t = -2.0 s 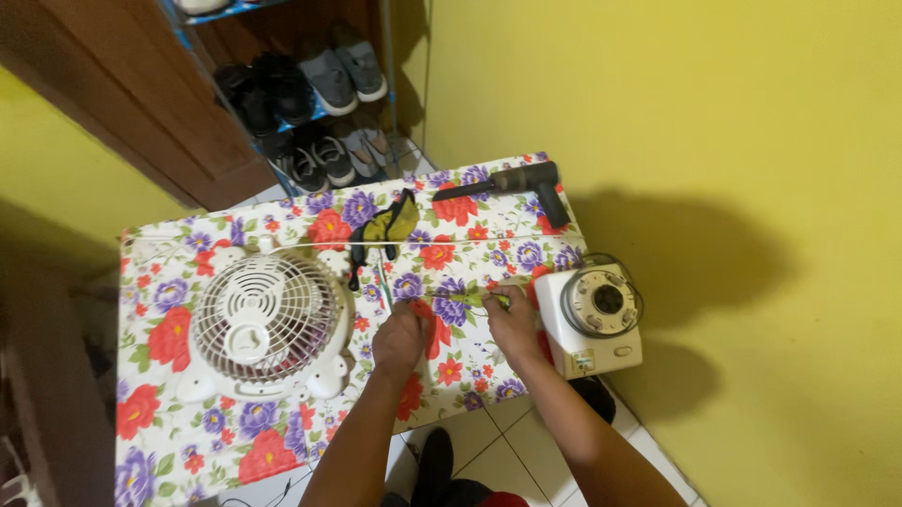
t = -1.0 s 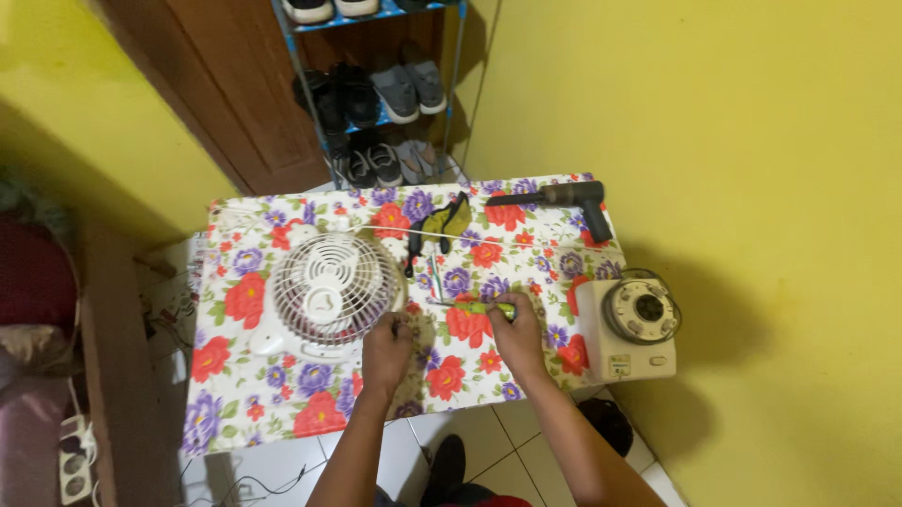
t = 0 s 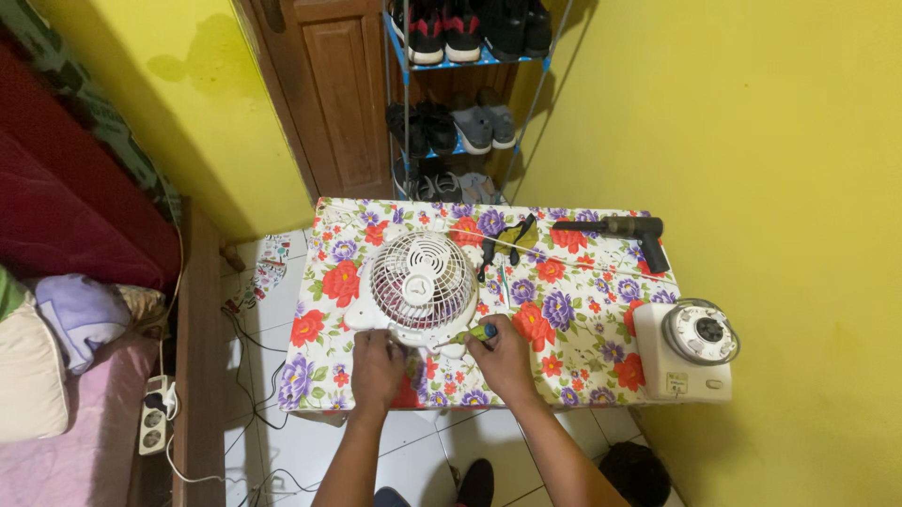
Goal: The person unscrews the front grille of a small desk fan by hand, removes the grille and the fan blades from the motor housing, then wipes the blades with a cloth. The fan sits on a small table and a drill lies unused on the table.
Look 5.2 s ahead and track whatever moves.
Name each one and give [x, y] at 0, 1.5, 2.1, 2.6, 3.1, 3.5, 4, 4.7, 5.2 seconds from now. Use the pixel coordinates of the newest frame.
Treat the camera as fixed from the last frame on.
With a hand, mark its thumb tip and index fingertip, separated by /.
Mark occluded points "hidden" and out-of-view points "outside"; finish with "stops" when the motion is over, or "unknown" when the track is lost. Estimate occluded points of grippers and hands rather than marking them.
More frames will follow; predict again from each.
green-handled screwdriver: [468, 335] [465, 330] [449, 325] [440, 328] [433, 326] [431, 329] [434, 328] [436, 317] [438, 319]
left hand: [396, 345]/[388, 332] [419, 374]/[416, 336] [424, 370]/[424, 337] [423, 349]/[427, 329] [431, 335]/[437, 328] [437, 337]/[434, 334] [442, 337]/[444, 331] stops
right hand: [468, 337]/[482, 326] [459, 331]/[475, 318] [438, 330]/[465, 322] [432, 327]/[455, 318] [431, 341]/[436, 319] [433, 342]/[422, 320] [440, 329]/[434, 322] [431, 322]/[450, 320] [436, 321]/[440, 315]

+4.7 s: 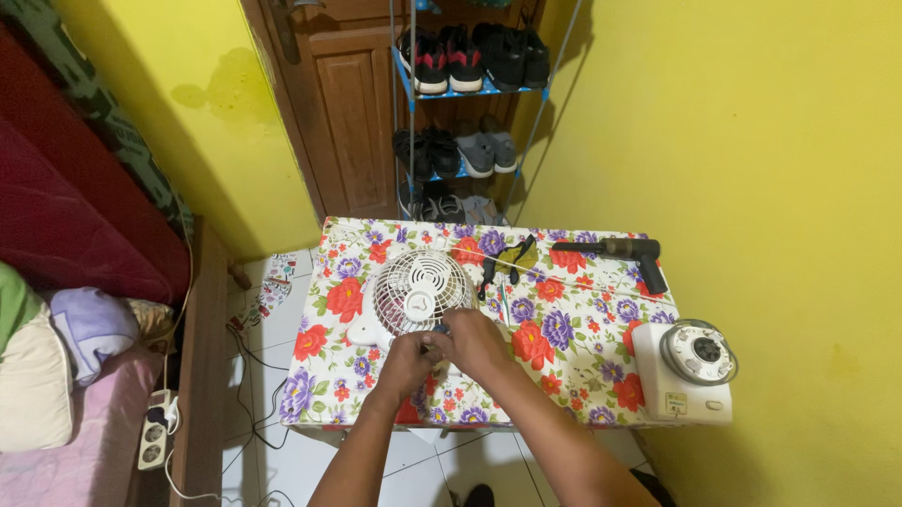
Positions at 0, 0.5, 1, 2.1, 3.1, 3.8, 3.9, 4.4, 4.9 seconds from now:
left hand: [438, 354]/[442, 350] [442, 356]/[446, 348] [441, 354]/[441, 349] [442, 348]/[441, 342] [435, 352]/[436, 346] [435, 355]/[444, 347] [441, 353]/[443, 347] [442, 350]/[439, 342] [421, 365]/[420, 340]
right hand: [432, 340]/[450, 339] [436, 339]/[441, 333] [434, 339]/[431, 327] [435, 342]/[427, 330] [435, 347]/[427, 335] [433, 334]/[443, 326] [432, 333]/[453, 331] [437, 342]/[430, 326] [439, 349]/[439, 328]

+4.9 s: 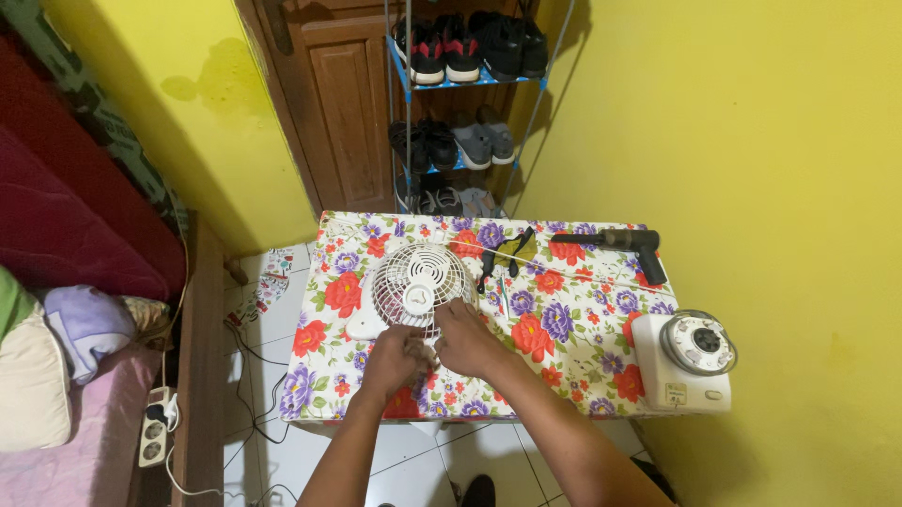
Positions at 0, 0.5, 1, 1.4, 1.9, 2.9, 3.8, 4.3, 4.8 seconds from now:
green-handled screwdriver: [435, 335] [434, 336] [445, 340] [455, 341] [480, 329] [466, 332] [419, 320] [415, 323] [410, 327]
left hand: [421, 358]/[420, 334] [414, 367]/[411, 359] [427, 375]/[432, 371] [429, 377]/[430, 372] [426, 373]/[424, 364] [396, 358]/[401, 364] [362, 338]/[358, 327] [370, 350]/[368, 347] [375, 359]/[370, 356]
right hand: [439, 343]/[439, 321] [437, 336]/[449, 316] [451, 344]/[439, 328] [466, 341]/[454, 325] [480, 331]/[481, 318] [468, 336]/[468, 320] [413, 326]/[419, 308] [408, 318]/[434, 323] [412, 338]/[414, 318]

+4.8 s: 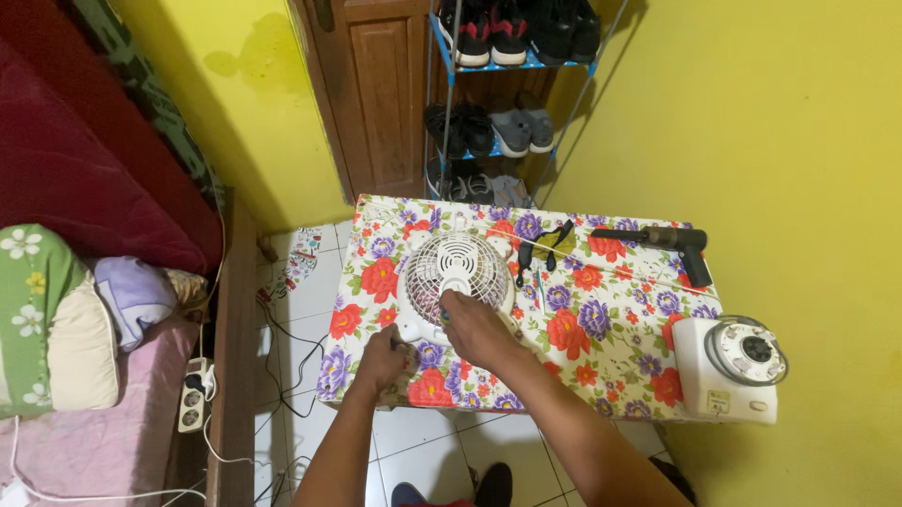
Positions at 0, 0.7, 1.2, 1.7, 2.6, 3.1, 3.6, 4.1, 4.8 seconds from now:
left hand: [404, 346]/[399, 342] [406, 348]/[402, 345] [407, 347]/[404, 343] [410, 347]/[405, 339] [413, 343]/[405, 326] [414, 343]/[397, 314] stops
right hand: [445, 328]/[448, 308] [442, 313]/[462, 307] [442, 312]/[470, 308] [440, 307]/[472, 304] [448, 304]/[474, 300] [445, 307]/[471, 305] [448, 308]/[465, 297] [454, 311]/[460, 293] [454, 312]/[468, 307]

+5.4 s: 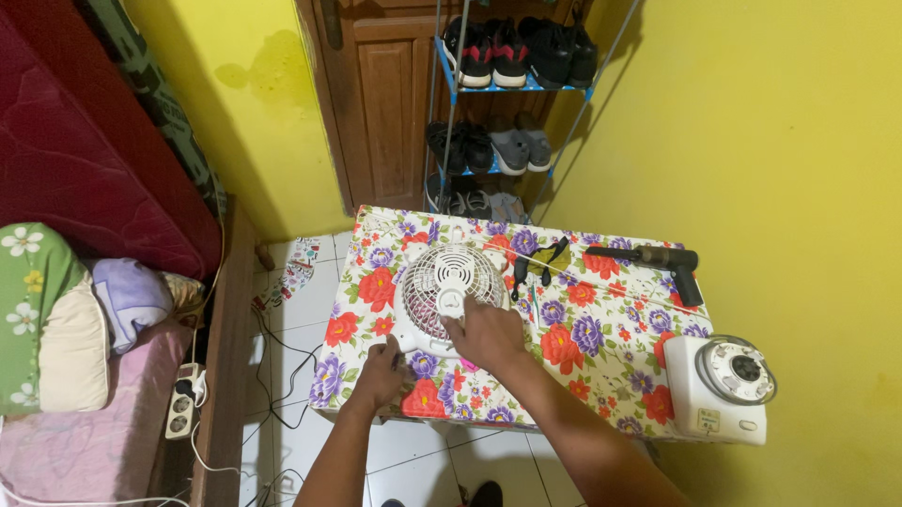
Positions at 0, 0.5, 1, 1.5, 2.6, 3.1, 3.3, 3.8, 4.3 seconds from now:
green-handled screwdriver: hidden hidden [450, 327] [440, 324] [410, 292] [420, 297] [422, 301] [421, 314] [434, 309]
left hand: [405, 363]/[393, 328] [407, 358]/[394, 328] [447, 346]/[450, 317] [441, 336]/[433, 320] [407, 307]/[410, 299] [417, 319]/[422, 309] [406, 316]/[408, 301] [407, 336]/[414, 318] [387, 325]/[375, 292]
right hand: [451, 325]/[473, 318] [452, 322]/[464, 304] [455, 338]/[457, 315] [445, 332]/[440, 317] [402, 294]/[415, 284] [421, 304]/[422, 291] [419, 309]/[428, 297] [420, 321]/[430, 309] [425, 315]/[439, 306]

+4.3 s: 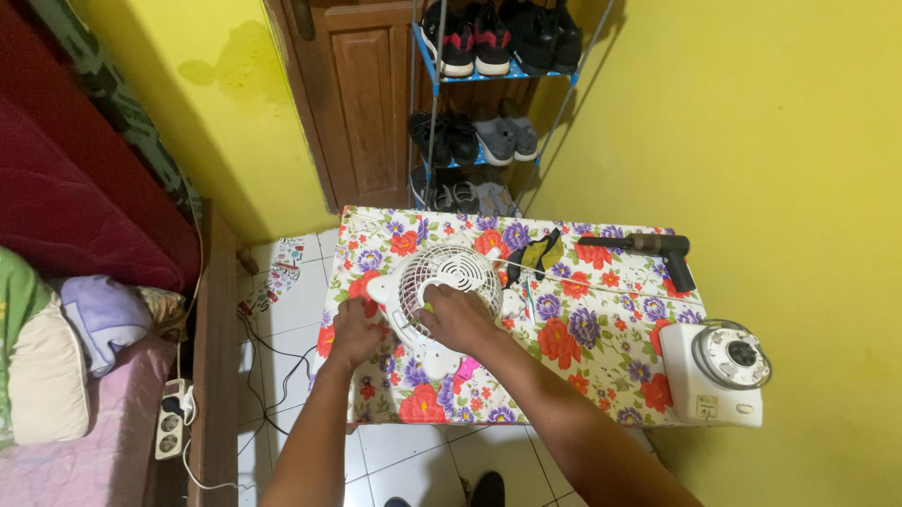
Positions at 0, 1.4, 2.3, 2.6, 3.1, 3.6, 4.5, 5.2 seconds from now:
small white desk fan: [443, 296] [446, 298] [456, 306] [458, 307] [457, 303] [448, 302] [432, 308] [429, 314]
green-handled screwdriver: [427, 307] [448, 324] hidden hidden [514, 329] [528, 317] [559, 315] [571, 323]
left hand: [380, 324]/[365, 292] [396, 340]/[376, 320] [463, 374]/[448, 386] [457, 376]/[447, 382] [468, 340]/[463, 344] [471, 340]/[468, 337] [472, 355]/[470, 345] [500, 339]/[500, 326]
right hand: [419, 314]/[432, 303] [436, 323]/[456, 320] [501, 327]/[509, 300] [517, 322]/[529, 309] [519, 323]/[521, 303] [531, 314]/[537, 299] [566, 315]/[569, 305] [582, 321]/[588, 318]

